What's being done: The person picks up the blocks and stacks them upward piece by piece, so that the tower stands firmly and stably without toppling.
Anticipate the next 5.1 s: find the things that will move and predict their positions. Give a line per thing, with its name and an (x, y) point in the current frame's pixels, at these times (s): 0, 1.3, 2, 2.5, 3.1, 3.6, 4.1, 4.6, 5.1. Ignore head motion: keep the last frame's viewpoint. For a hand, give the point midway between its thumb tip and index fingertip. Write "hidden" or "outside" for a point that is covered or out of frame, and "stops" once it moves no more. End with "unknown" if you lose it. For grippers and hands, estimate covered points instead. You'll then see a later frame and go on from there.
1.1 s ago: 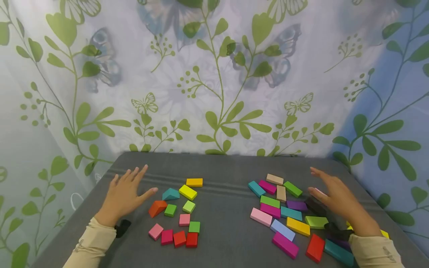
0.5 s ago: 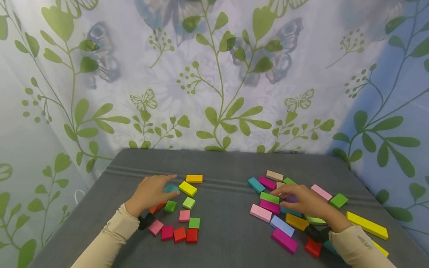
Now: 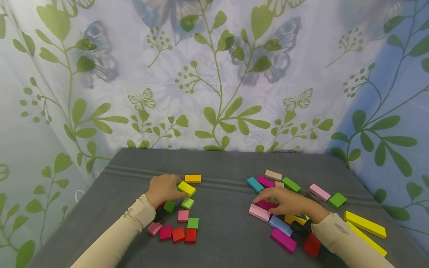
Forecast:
yellow rectangular block: (187, 189) (206, 200) (219, 219) stops
light pink rectangular block: (259, 213) (245, 211) (235, 218) (232, 221) stops
left hand: (186, 192) (208, 201) (221, 222) (219, 223) (221, 224) (211, 198) (194, 181) (198, 179) (201, 178)
right hand: (263, 210) (248, 213) (237, 219) (237, 222) (236, 223) (260, 220) (285, 232) (288, 240) (284, 239)

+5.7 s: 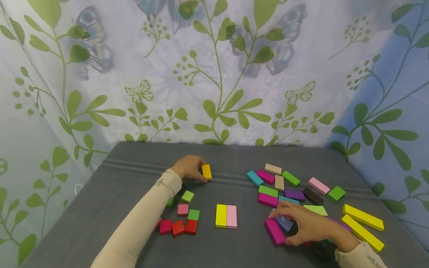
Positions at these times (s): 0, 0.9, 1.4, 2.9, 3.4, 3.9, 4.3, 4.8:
orange-yellow rectangular block: (206, 172) (238, 203) (246, 217) (241, 218) stops
magenta rectangular block: (275, 232) (264, 218) (258, 217) (252, 219) stops
light blue rectangular block: (284, 222) (284, 222) (284, 222) (284, 222) (280, 218) (271, 210) (253, 199) (231, 199)
left hand: (209, 173) (239, 206) (248, 219) (236, 208) (224, 205) (219, 216) stops
right hand: (280, 232) (268, 219) (262, 219) (276, 217) (286, 225) (280, 215) (260, 202) (238, 200)

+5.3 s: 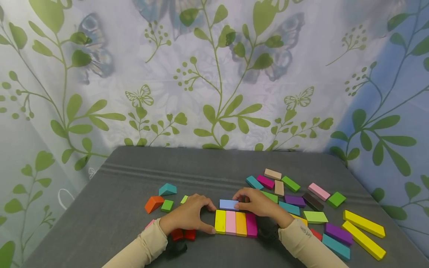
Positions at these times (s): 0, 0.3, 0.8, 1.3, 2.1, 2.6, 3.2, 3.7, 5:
magenta rectangular block: (267, 204) (267, 204) (267, 204) (267, 204) (269, 205) (258, 206) (247, 207) stops
right hand: (236, 205) (235, 207) (239, 202) (267, 201) (280, 211) (270, 211) (256, 210) (254, 210) (318, 240)

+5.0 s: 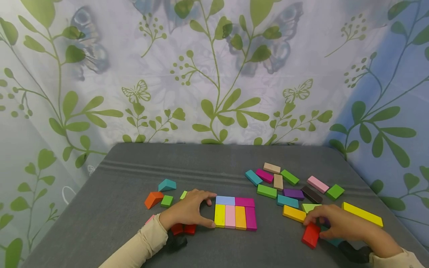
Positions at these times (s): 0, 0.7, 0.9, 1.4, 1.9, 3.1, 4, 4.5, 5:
red rectangular block: (311, 235) (291, 240) (281, 242) (256, 242) (235, 240) (224, 232) (225, 228) stops
teal rectangular block: (333, 239) (333, 239) (333, 239) (333, 239) (333, 239) (333, 239) (333, 239) (333, 239) (327, 229)
right hand: (317, 233) (300, 240) (291, 242) (269, 242) (248, 242) (236, 238) (299, 217) (336, 228) (342, 237)

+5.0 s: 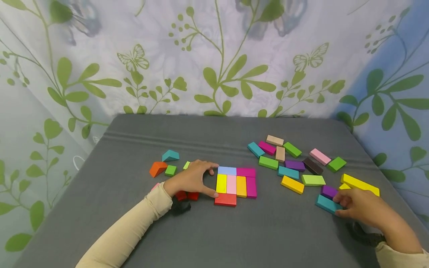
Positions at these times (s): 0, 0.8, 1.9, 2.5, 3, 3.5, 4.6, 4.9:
teal rectangular block: (328, 205) (301, 210) (253, 204) (248, 201) stops
orange-yellow rectangular block: (293, 185) (293, 185) (293, 185) (293, 185) (293, 185) (291, 183) (265, 183) (250, 182)
right hand: (341, 211) (314, 214) (267, 207) (262, 204) (288, 185) (296, 187) (270, 185) (254, 185)

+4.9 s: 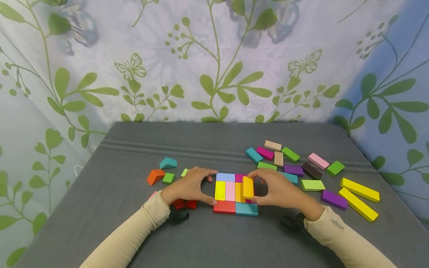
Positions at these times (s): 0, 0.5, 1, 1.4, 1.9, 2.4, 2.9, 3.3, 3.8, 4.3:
orange-yellow rectangular block: (248, 188) (230, 189) (225, 190) stops
green rectangular block: (267, 166) (267, 166) (267, 166) (266, 167) (265, 169) (264, 181) (262, 181) (252, 189) (247, 191) (247, 191)
right hand: (252, 190) (235, 191) (230, 191) (247, 177) (267, 169) (268, 183) (268, 183) (258, 190) (252, 193) (265, 190)

